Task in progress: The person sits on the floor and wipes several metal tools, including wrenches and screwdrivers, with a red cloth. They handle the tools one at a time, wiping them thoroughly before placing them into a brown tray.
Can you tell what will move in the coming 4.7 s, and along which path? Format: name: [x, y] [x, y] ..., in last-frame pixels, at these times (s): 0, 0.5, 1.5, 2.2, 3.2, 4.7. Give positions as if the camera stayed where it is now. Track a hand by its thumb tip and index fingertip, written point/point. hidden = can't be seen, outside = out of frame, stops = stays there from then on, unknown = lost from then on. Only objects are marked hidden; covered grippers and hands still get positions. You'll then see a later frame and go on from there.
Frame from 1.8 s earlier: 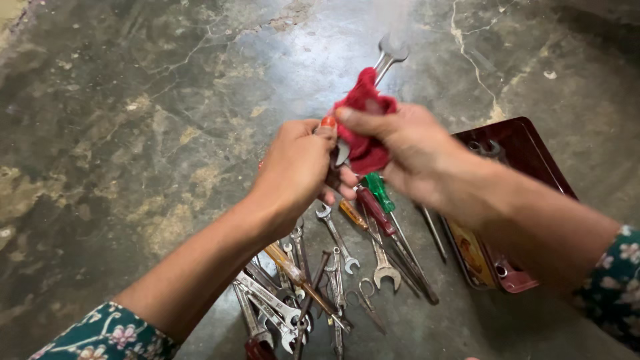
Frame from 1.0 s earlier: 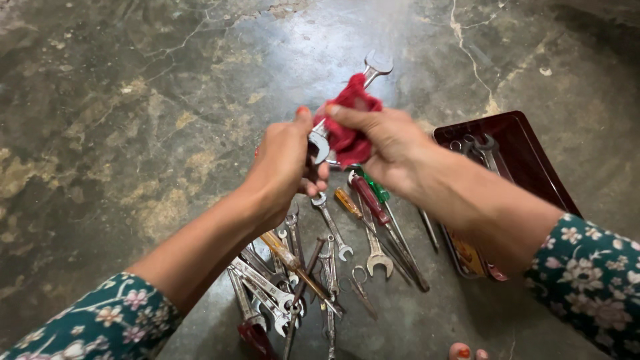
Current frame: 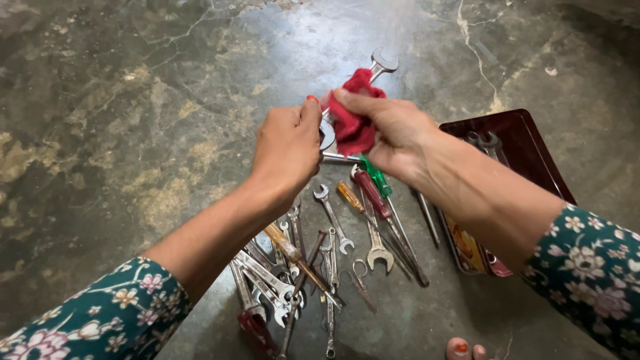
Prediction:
red cloth: [354, 112] [353, 116] [458, 147] [428, 200] [436, 183] [376, 240]
shiny open-ended wrench: [354, 98] [355, 98] [406, 120] [438, 224] [448, 215] [548, 204]
left hand: [312, 97]/[317, 146] [312, 95]/[317, 146] [360, 145]/[359, 198] [377, 203]/[351, 149] [382, 196]/[364, 145] [257, 210]/[263, 199]
right hand: [347, 89]/[341, 90] [348, 102]/[343, 101] [441, 105]/[422, 131] [416, 206]/[425, 201] [442, 202]/[451, 186] [366, 258]/[388, 253]

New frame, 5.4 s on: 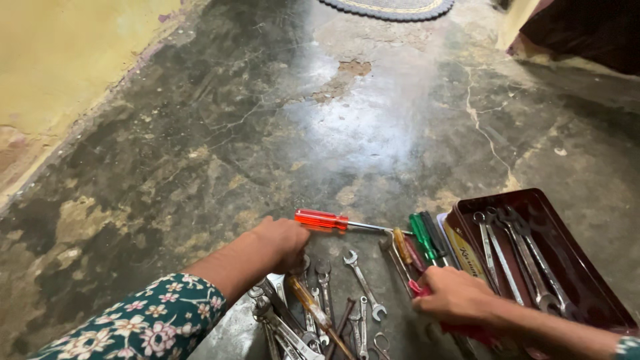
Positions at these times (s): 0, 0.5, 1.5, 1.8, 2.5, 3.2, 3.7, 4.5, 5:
red cloth: [417, 290] [421, 238] [364, 188] [409, 161] [389, 176] [393, 184] [372, 208] [376, 210] [404, 202]
tarnished open-ended wrench: [402, 270] [384, 233] [371, 178] [369, 179] [377, 181] [375, 185] [377, 180] [379, 188] [385, 188]
small yellow-handled screwdriver: [415, 265] [390, 249] stops
maroon-handled screwdriver: [428, 275] [421, 255] stops
green-handled screwdriver: [435, 262] [423, 237] stops
left hand: [297, 265]/[291, 255] [364, 198]/[345, 229] [329, 174]/[345, 203] [330, 184]/[337, 220] [341, 183]/[346, 222] [338, 183]/[341, 219] [339, 184]/[346, 215] [344, 187]/[350, 222] [352, 185]/[355, 222]
right hand: [417, 302]/[431, 293] [435, 257]/[437, 262] [353, 188]/[362, 157] [399, 155]/[429, 146] [388, 169]/[385, 159] [391, 179]/[385, 168] [368, 203]/[358, 194] [372, 202]/[366, 193] [402, 192]/[392, 184]

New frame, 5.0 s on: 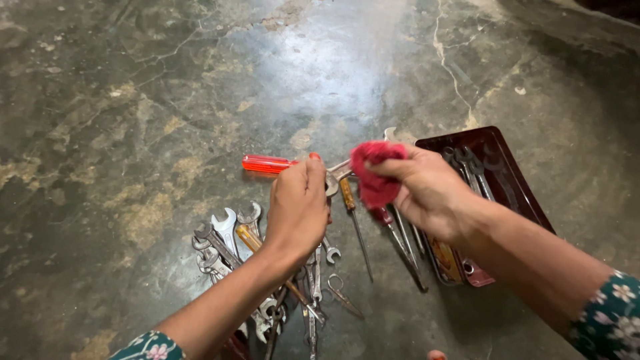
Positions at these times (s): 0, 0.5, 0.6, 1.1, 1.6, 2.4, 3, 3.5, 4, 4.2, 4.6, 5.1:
red cloth: [376, 172] [388, 149] [386, 152] [379, 161] [422, 131] [439, 117] [412, 143] [420, 187] [419, 154] [417, 207] [410, 151] [405, 175]
tarnished open-ended wrench: [358, 163] [354, 153] [354, 154] [358, 160] [361, 159] [340, 145] [344, 152] [347, 176] [354, 165] [338, 188] [349, 169] [334, 171]
left hand: [318, 153]/[320, 197] [311, 148]/[321, 190] [310, 150]/[319, 191] [320, 149]/[317, 194] [309, 145]/[305, 191] [283, 136]/[286, 182] [280, 136]/[281, 182] [288, 142]/[288, 187] [304, 152]/[308, 191] [284, 147]/[290, 176] [299, 160]/[298, 202] [279, 141]/[282, 189]
right hand: [374, 161]/[364, 151] [381, 134]/[376, 123] [378, 139]/[375, 126] [379, 152]/[371, 142] [407, 132]/[400, 118] [432, 106]/[434, 108] [427, 129]/[406, 117] [407, 173]/[409, 195] [413, 148]/[402, 153] [406, 206]/[401, 192] [386, 116]/[396, 141] [385, 162]/[383, 172]

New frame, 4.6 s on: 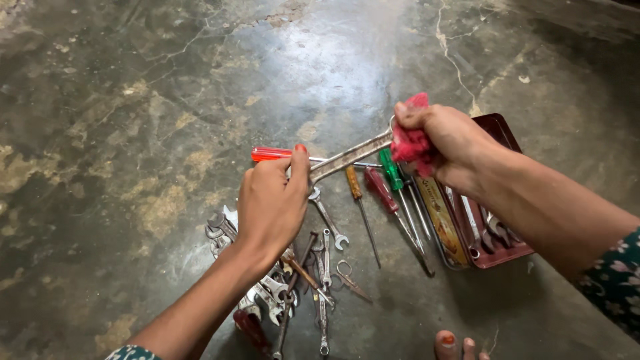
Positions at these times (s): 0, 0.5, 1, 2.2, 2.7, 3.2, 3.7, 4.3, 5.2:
red cloth: [412, 137] [407, 161] [403, 117] [335, 158] [385, 88] [350, 146] [388, 93] [360, 116] [372, 103]
tarnished open-ended wrench: [350, 156] [336, 158] [333, 129] [361, 124] [353, 123] [363, 122] [357, 122] [358, 109] [353, 120]
left hand: [300, 147]/[300, 189] [280, 129]/[284, 177] [279, 130]/[296, 180] [304, 126]/[325, 157] [312, 121]/[320, 171] [313, 126]/[326, 172] [313, 124]/[327, 172] [315, 114]/[323, 156] [316, 119]/[327, 160]
right hand: [387, 102]/[397, 128] [386, 149]/[385, 159] [444, 94]/[400, 91] [331, 160]/[321, 153] [380, 65]/[378, 69] [343, 138]/[338, 138] [390, 65]/[385, 70] [361, 107]/[362, 105] [377, 87]/[379, 93]

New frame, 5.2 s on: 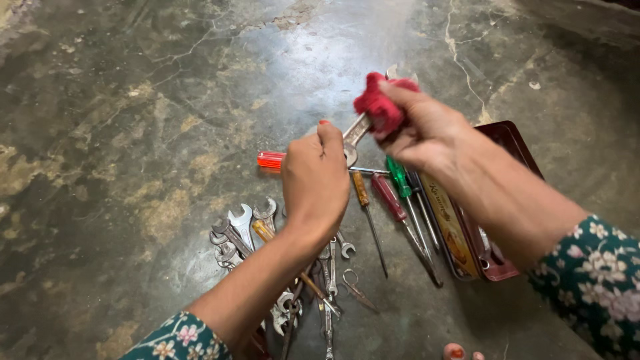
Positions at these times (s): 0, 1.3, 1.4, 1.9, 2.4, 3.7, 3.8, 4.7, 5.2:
red cloth: [382, 104] [421, 94] [429, 99] [402, 138] [387, 172] [414, 120] [421, 115] [365, 136] [414, 91]
tarnished open-ended wrench: [365, 121] [370, 127] [369, 129] [334, 113] [273, 110] [377, 149] [385, 147] [370, 118] [378, 118]
left hand: [327, 119]/[337, 161] [318, 124]/[315, 173] [315, 118]/[309, 171] [343, 110]/[360, 131] [268, 115]/[299, 130] [360, 156]/[345, 175] [367, 158]/[353, 185] [322, 105]/[344, 152] [341, 118]/[347, 171]
right hand: [387, 89]/[389, 94] [414, 80]/[405, 83] [423, 87]/[416, 97] [407, 122]/[397, 128] [378, 157]/[371, 167] [403, 103]/[395, 120] [416, 93]/[409, 108] [361, 129]/[351, 123] [402, 70]/[394, 74]

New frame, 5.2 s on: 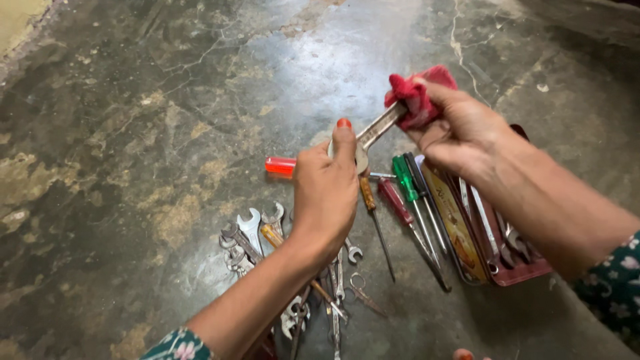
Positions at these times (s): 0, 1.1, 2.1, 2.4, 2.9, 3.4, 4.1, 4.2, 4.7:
red cloth: [418, 96] [370, 144] [355, 154] [376, 130] [380, 148] [400, 103] [399, 111] [412, 102] [436, 115]
tarnished open-ended wrench: [382, 124] [377, 130] [366, 135] [371, 119] [386, 128] [374, 121] [373, 124] [383, 123] [387, 127]
left hand: [345, 125]/[352, 177] [340, 125]/[357, 160] [329, 123]/[342, 167] [345, 122]/[353, 165] [351, 125]/[360, 162] [348, 121]/[352, 169] [344, 123]/[353, 172] [352, 123]/[362, 170] [346, 126]/[344, 169]
right hand: [405, 76]/[398, 80] [369, 148]/[365, 145] [351, 151]/[351, 145] [378, 122]/[379, 112] [385, 142]/[381, 134] [402, 96]/[400, 85] [403, 115]/[396, 98] [419, 108]/[412, 86] [432, 96]/[424, 108]

